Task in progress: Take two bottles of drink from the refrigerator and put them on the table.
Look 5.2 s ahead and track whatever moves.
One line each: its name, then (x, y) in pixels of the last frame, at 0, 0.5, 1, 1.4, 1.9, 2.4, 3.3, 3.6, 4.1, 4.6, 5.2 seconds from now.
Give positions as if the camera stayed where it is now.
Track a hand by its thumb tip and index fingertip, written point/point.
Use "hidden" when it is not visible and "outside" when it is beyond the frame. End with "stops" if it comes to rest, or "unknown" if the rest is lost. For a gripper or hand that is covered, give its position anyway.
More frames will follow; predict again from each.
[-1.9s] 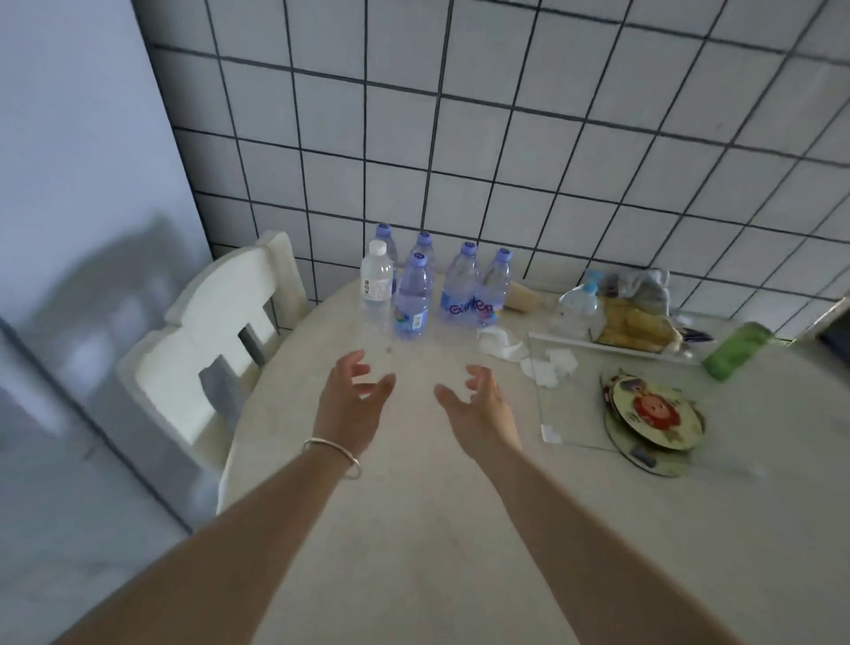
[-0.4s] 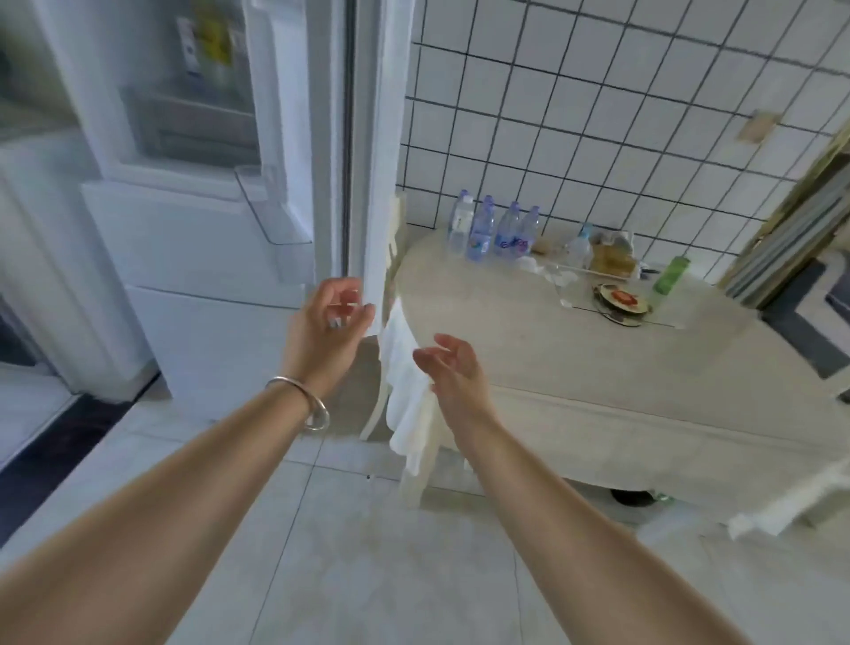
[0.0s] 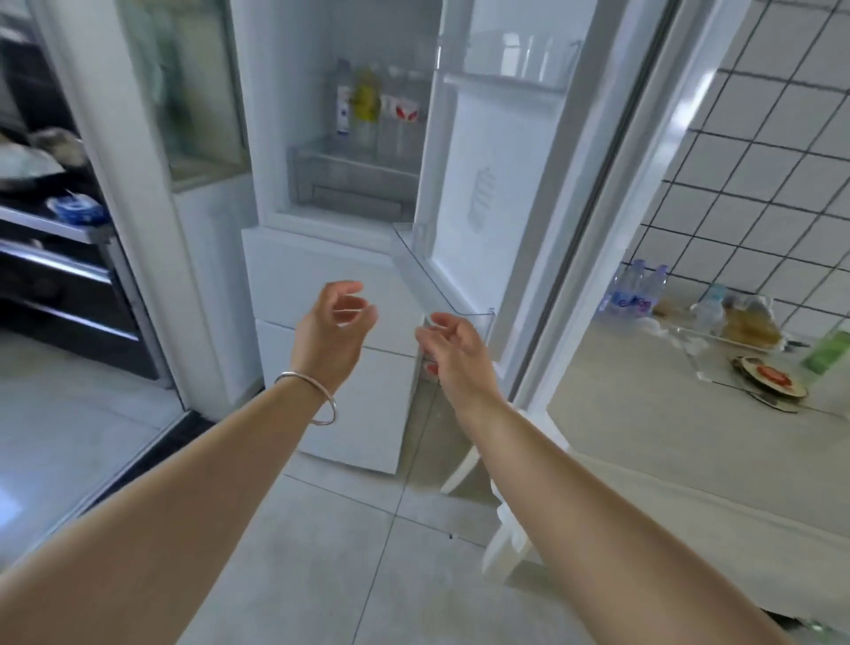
blue-capped water bottle with white label: (343, 102) (343, 102) (343, 102) (343, 102) (347, 100) (338, 93) (251, 142) (245, 195) (413, 327) (707, 416) (780, 334)
yellow-labelled drink bottle: (365, 106) (365, 106) (365, 106) (365, 106) (370, 109) (363, 101) (295, 168) (284, 228) (463, 407) (796, 525) (835, 383)
left hand: (377, 304)/(367, 286) (294, 182)/(290, 171) (312, 134)/(308, 126) (340, 122)/(335, 116) (354, 117)/(344, 104) (352, 102)/(337, 103) (268, 155)/(252, 150) (256, 211)/(250, 198) (424, 350)/(428, 311) (735, 450)/(706, 408) (809, 347)/(771, 333)
right hand: (414, 329)/(426, 316) (322, 193)/(338, 189) (339, 141)/(352, 144) (350, 121)/(366, 118) (355, 116)/(374, 111) (347, 109)/(364, 101) (272, 151)/(308, 163) (263, 210)/(298, 222) (434, 367)/(492, 398) (764, 475)/(825, 523) (813, 363)/(844, 379)

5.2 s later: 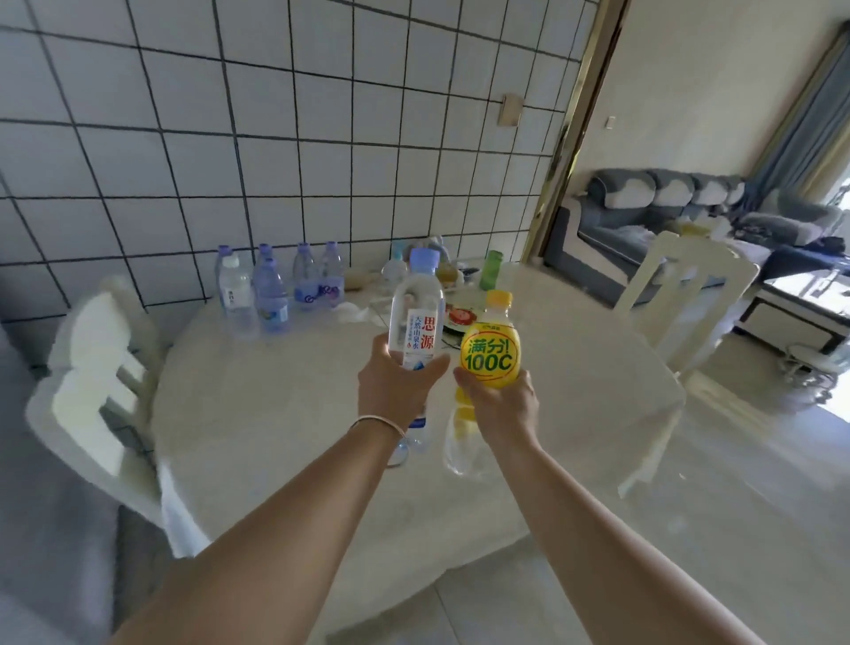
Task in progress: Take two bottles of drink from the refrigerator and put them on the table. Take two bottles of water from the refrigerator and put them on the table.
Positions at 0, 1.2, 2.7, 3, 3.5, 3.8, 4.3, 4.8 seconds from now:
blue-capped water bottle with white label: (416, 346) (320, 272) (317, 290) stops
yellow-labelled drink bottle: (485, 379) (347, 279) (341, 284) stops
left hand: (447, 352)/(411, 340) (337, 283)/(317, 278) (344, 308)/(320, 299) (359, 342)/(330, 336) (407, 463)/(357, 440) (427, 637)/(347, 600) unknown
right hand: (458, 367)/(491, 368) (333, 289)/(348, 281) (365, 303)/(378, 289) (387, 336)/(399, 318) (442, 448)/(456, 406) (482, 603)/(490, 504) unknown

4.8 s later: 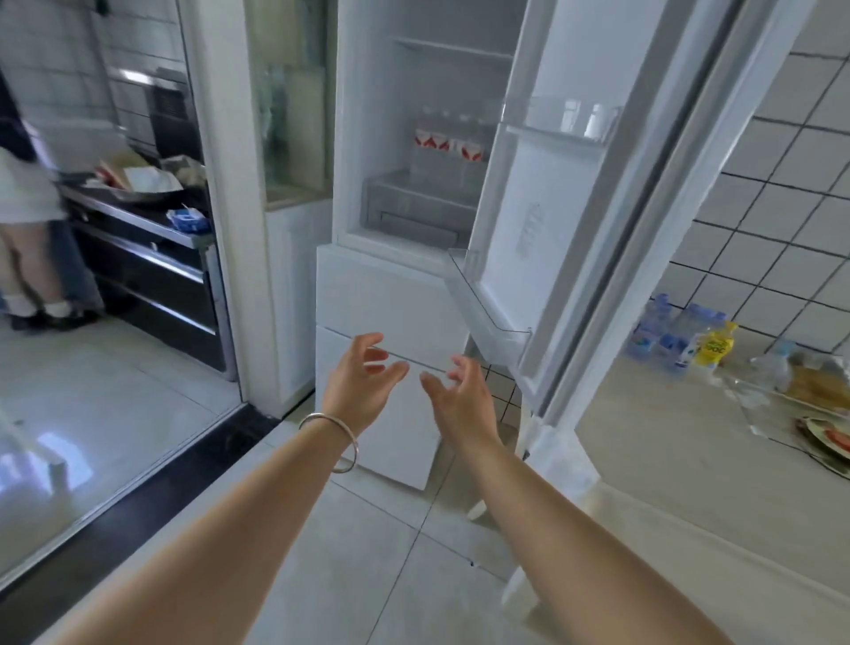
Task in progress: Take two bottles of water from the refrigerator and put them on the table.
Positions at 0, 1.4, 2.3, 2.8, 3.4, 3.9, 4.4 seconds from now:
white-capped water bottle with red label: (456, 150) (456, 150) (456, 148) (445, 145) (396, 164) (414, 255) (560, 400)
white-capped water bottle with red label: (473, 154) (473, 154) (474, 154) (464, 151) (420, 177) (424, 271) (598, 473)
left hand: (405, 359)/(385, 334) (410, 175)/(408, 170) (465, 150)/(459, 157) (455, 151)/(450, 150) (404, 164)/(419, 173) (421, 251)/(448, 268) (586, 408)/(602, 414)
right hand: (423, 368)/(451, 351) (426, 181)/(440, 183) (459, 158)/(469, 155) (449, 150)/(467, 152) (414, 171)/(433, 176) (423, 255)/(451, 278) (589, 436)/(637, 485)

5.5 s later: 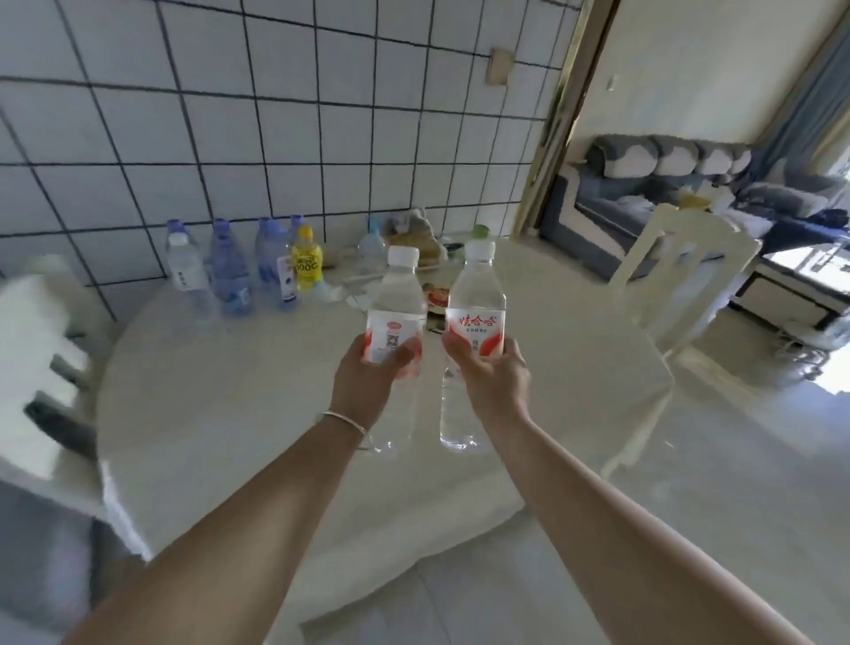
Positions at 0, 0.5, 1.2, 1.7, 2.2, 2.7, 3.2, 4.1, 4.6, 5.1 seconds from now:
white-capped water bottle with red label: (394, 348) (255, 307) (190, 285) (193, 295) (192, 293) (192, 293) (192, 293) (192, 293) hidden hidden
white-capped water bottle with red label: (473, 344) (324, 292) (238, 282) (233, 284) (230, 287) (230, 287) (230, 287) (230, 287) hidden hidden
left hand: (419, 338)/(404, 338) (288, 319)/(276, 311) (216, 303)/(185, 290) (218, 310)/(185, 299) (199, 316)/(156, 304) (235, 368)/(196, 351) (286, 487)/(247, 451) unknown
right hand: (446, 333)/(471, 344) (303, 302)/(328, 300) (219, 298)/(243, 280) (216, 301)/(242, 281) (241, 294)/(266, 284) (288, 347)/(306, 329) (352, 465)/(378, 432) unknown

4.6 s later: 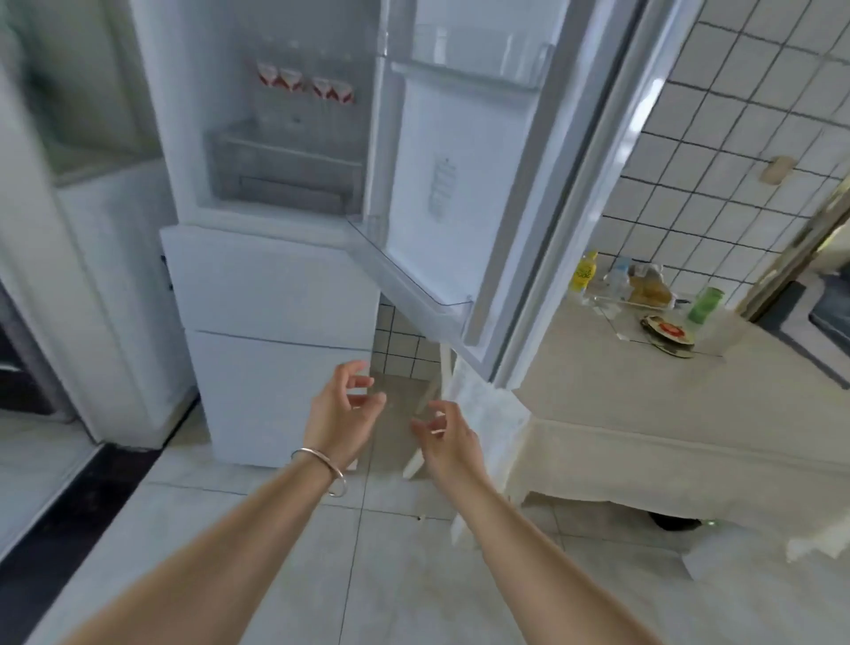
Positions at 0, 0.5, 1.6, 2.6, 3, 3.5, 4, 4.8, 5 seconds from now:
white-capped water bottle with red label: (267, 77) (267, 77) (267, 77) (261, 82) (250, 72) (245, 113) (340, 238) (697, 373) (734, 337)
white-capped water bottle with red label: (291, 82) (291, 82) (291, 82) (289, 91) (285, 82) (286, 125) (388, 274) (767, 431) (792, 380)
left hand: (378, 392)/(366, 362) (252, 241)/(245, 223) (273, 83)/(265, 77) (266, 68)/(264, 79) (255, 55)/(262, 74) (244, 95)/(266, 120) (349, 207)/(381, 241) (732, 358)/(718, 381) (762, 323)/(745, 344)
right hand: (409, 415)/(426, 401) (280, 244)/(296, 243) (282, 90)/(300, 87) (271, 89)/(289, 88) (265, 79)/(287, 78) (271, 116)/(295, 123) (386, 255)/(400, 279) (749, 399)/(785, 434) (778, 357)/(804, 384)

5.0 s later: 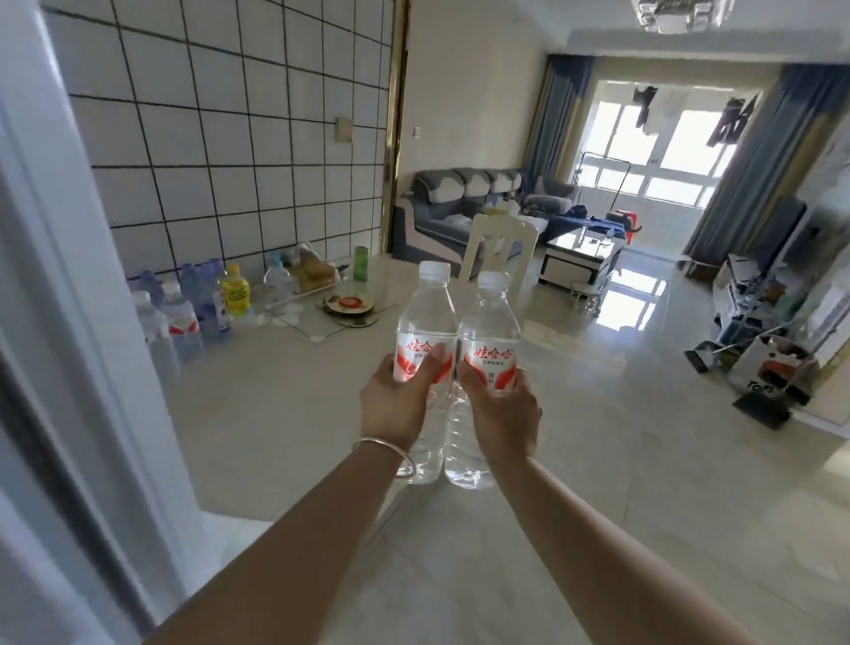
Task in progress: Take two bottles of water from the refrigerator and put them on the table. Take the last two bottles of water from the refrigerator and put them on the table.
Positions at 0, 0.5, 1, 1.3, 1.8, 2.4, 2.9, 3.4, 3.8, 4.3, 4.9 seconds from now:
white-capped water bottle with red label: (425, 370) (356, 291) (281, 290) (243, 288) (224, 302) (224, 306) (238, 306) stops
white-capped water bottle with red label: (485, 378) (391, 288) (310, 280) (269, 280) (251, 293) (250, 300) (250, 303) (250, 303) (250, 303) (250, 303) hidden
left hand: (440, 347)/(431, 358) (367, 271)/(358, 291) (302, 283)/(275, 296) (263, 292)/(239, 292) (245, 304)/(217, 308) (242, 314)/(221, 311) (267, 325)/(242, 329) (314, 367)/(288, 369) (384, 414)/(357, 407) (434, 526)/(397, 522) outside
right hand: (463, 360)/(488, 366) (375, 286)/(388, 293) (296, 291)/(310, 290) (259, 297)/(269, 288) (239, 308)/(250, 298) (249, 318)/(255, 305) (290, 316)/(289, 306) (347, 338)/(342, 333) (412, 389)/(412, 383) (464, 499)/(454, 475) outside

